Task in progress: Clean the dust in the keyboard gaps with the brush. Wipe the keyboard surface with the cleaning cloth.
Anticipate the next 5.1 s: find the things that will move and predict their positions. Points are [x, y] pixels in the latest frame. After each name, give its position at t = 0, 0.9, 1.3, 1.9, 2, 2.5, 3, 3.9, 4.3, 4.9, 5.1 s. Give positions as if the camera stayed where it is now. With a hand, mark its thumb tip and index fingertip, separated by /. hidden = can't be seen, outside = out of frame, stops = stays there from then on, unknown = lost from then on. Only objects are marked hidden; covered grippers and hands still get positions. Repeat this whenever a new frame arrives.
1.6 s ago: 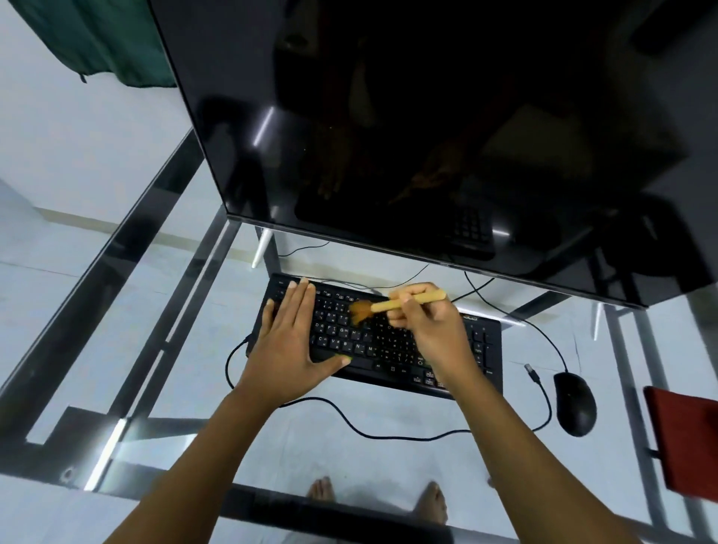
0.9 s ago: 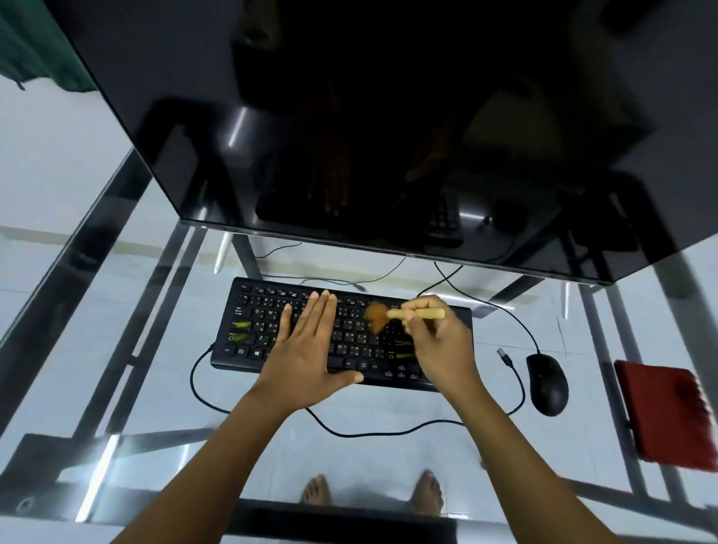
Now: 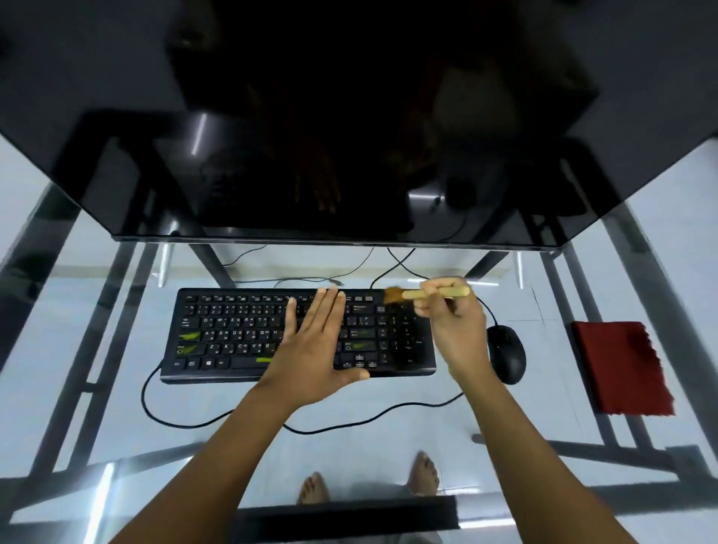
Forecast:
small brush with yellow handle: [426, 294] [444, 336] [419, 357] [561, 347] [554, 353] [548, 330] [555, 360] stops
left hand: [371, 368]/[339, 288] [380, 370]/[353, 291] [383, 368]/[354, 290] [525, 350]/[514, 290] [540, 348]/[527, 290] [516, 344]/[500, 288] [366, 336]/[334, 279] [369, 343]/[345, 281] [418, 345]/[398, 281] [458, 354]/[441, 290] [477, 357]/[456, 292]
right hand: [433, 292]/[423, 290] [451, 330]/[446, 332] [426, 355]/[423, 354] [574, 355]/[588, 369] [562, 362]/[575, 370] [539, 350]/[546, 337] [394, 320]/[396, 300] [473, 335]/[484, 316] [602, 365]/[610, 344] [608, 360]/[611, 358] [607, 359]/[609, 357]

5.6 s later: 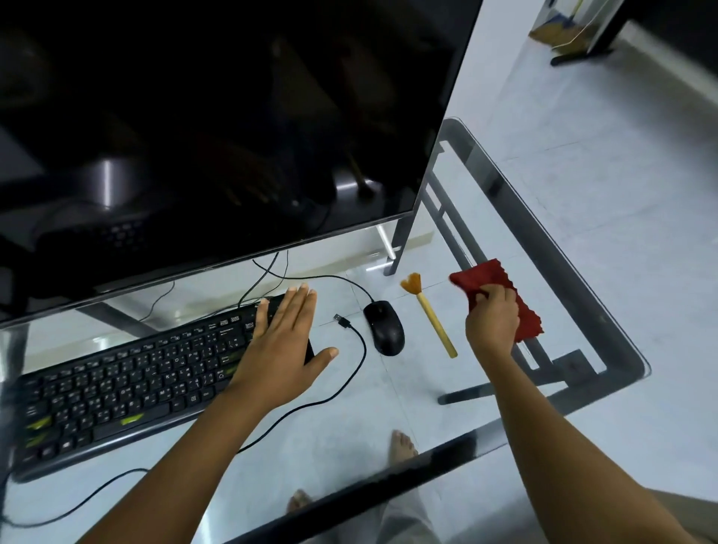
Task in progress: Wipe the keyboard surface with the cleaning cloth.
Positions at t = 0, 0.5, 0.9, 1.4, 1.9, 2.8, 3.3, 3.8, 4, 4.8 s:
red cleaning cloth: [497, 296] [274, 296] [258, 321] [265, 324] [235, 332] [227, 362] [287, 324] [223, 336] [268, 312] [162, 396]
left hand: [335, 346]/[309, 287] [253, 377]/[202, 301] [211, 410]/[161, 330] [210, 410]/[160, 331] [211, 408]/[160, 329] [205, 414]/[162, 331] [212, 408]/[160, 328] [208, 408]/[159, 329] [155, 428]/[107, 335] [117, 451]/[86, 349]
right hand: [485, 292]/[483, 289] [296, 296]/[290, 290] [253, 348]/[234, 330] [243, 345]/[235, 322] [223, 360]/[210, 342] [219, 401]/[193, 380] [272, 353]/[263, 324] [200, 373]/[186, 347] [249, 323]/[253, 300] [157, 451]/[116, 430]

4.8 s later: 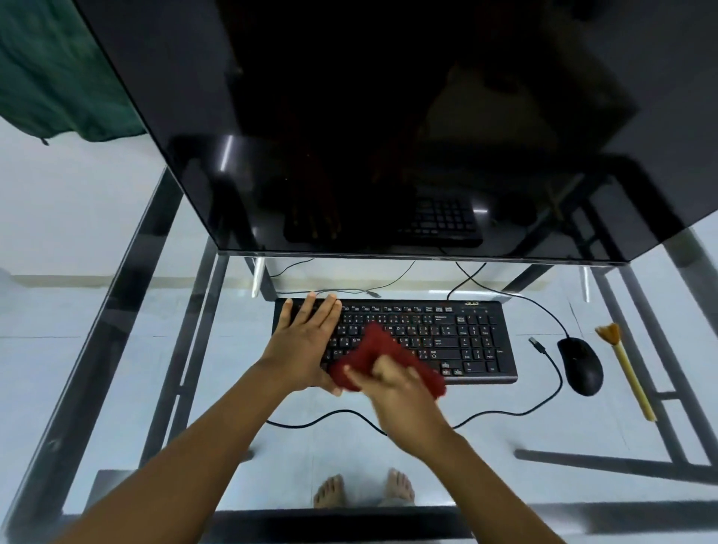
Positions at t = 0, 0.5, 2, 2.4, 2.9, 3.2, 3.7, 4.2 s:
red cleaning cloth: [383, 356] [403, 307] [464, 318] [454, 338] [514, 344] [456, 344] [495, 322] [452, 329]
left hand: [344, 389]/[337, 295] [344, 389]/[336, 295] [414, 387]/[411, 306] [415, 387]/[411, 306] [415, 387]/[412, 305] [414, 388]/[412, 305] [414, 388]/[412, 306] [318, 388]/[293, 295]
right hand: [372, 401]/[349, 371] [401, 324]/[385, 297] [451, 336]/[441, 307] [441, 369]/[427, 335] [505, 367]/[501, 333] [459, 374]/[435, 346] [494, 338]/[494, 309] [436, 354]/[430, 320]

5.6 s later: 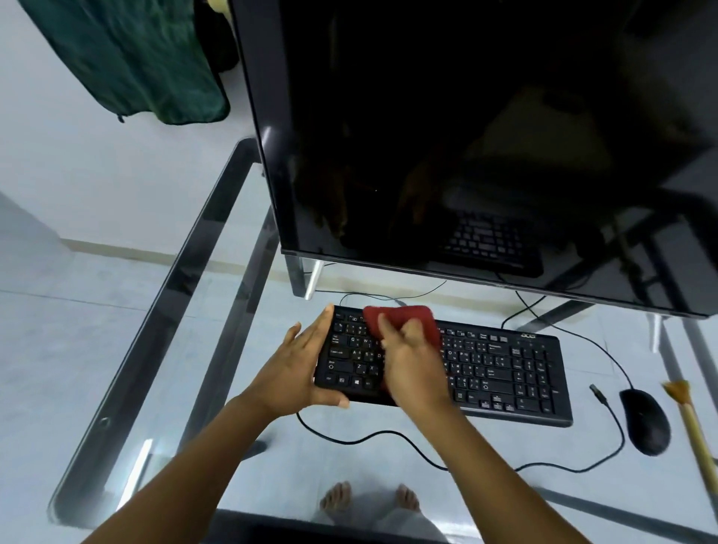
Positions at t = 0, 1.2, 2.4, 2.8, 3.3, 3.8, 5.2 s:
red cleaning cloth: [402, 328] [380, 342] [354, 352] [390, 367] [394, 340] [388, 316] hidden
right hand: [393, 350]/[382, 311] [390, 372]/[360, 346] [363, 382]/[329, 361] [397, 402]/[357, 386] [400, 362]/[378, 336] [377, 330]/[367, 304] unknown

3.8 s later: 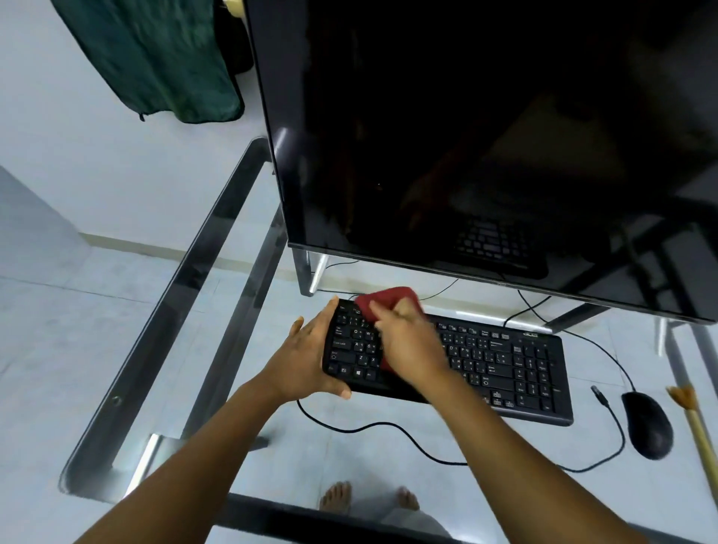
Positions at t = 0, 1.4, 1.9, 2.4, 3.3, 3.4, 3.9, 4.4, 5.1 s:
red cleaning cloth: [389, 310] hidden [373, 349] [412, 363] [379, 332] [395, 316] [512, 340] [497, 341] [520, 359]
left hand: [355, 393]/[334, 294] [352, 394]/[329, 295] [354, 400]/[334, 296] [354, 397]/[334, 296] [351, 398]/[335, 296] [354, 396]/[337, 297] [451, 370]/[446, 326] [452, 382]/[442, 341] [449, 384]/[441, 341]

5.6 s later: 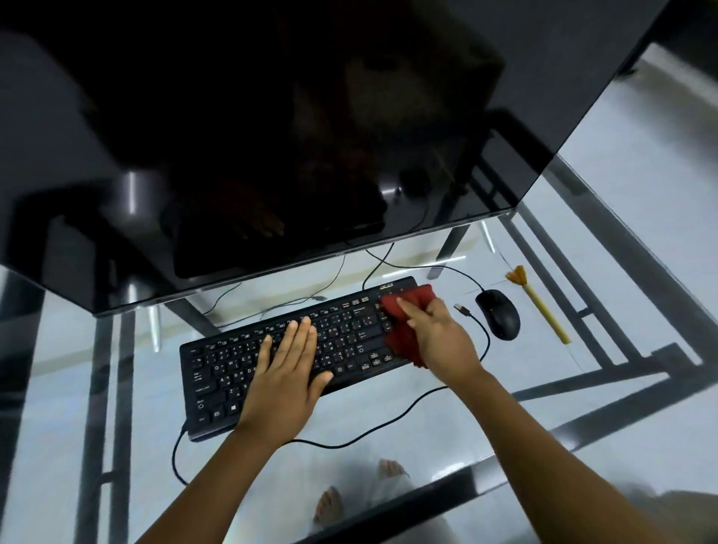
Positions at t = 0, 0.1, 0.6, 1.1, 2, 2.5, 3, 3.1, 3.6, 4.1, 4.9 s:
red cleaning cloth: [407, 317] [404, 319] [372, 330] [398, 299] [374, 351] [388, 307] [363, 311] [353, 321] [391, 324] [368, 341] [277, 359]
left hand: [327, 368]/[308, 331] [327, 369]/[309, 330] [328, 370]/[311, 330] [328, 370]/[310, 331] [327, 371]/[309, 330] [329, 372]/[309, 331] [328, 372]/[309, 334] [329, 372]/[309, 333] [328, 372]/[309, 330] [267, 385]/[203, 335] [250, 412]/[196, 352]
right hand: [410, 325]/[395, 303] [397, 337]/[380, 310] [372, 351]/[347, 325] [404, 294]/[398, 269] [375, 376]/[344, 361] [394, 306]/[374, 284] [353, 324]/[329, 299] [357, 335]/[328, 314] [395, 337]/[375, 315] [362, 373]/[343, 342] [277, 390]/[245, 366]

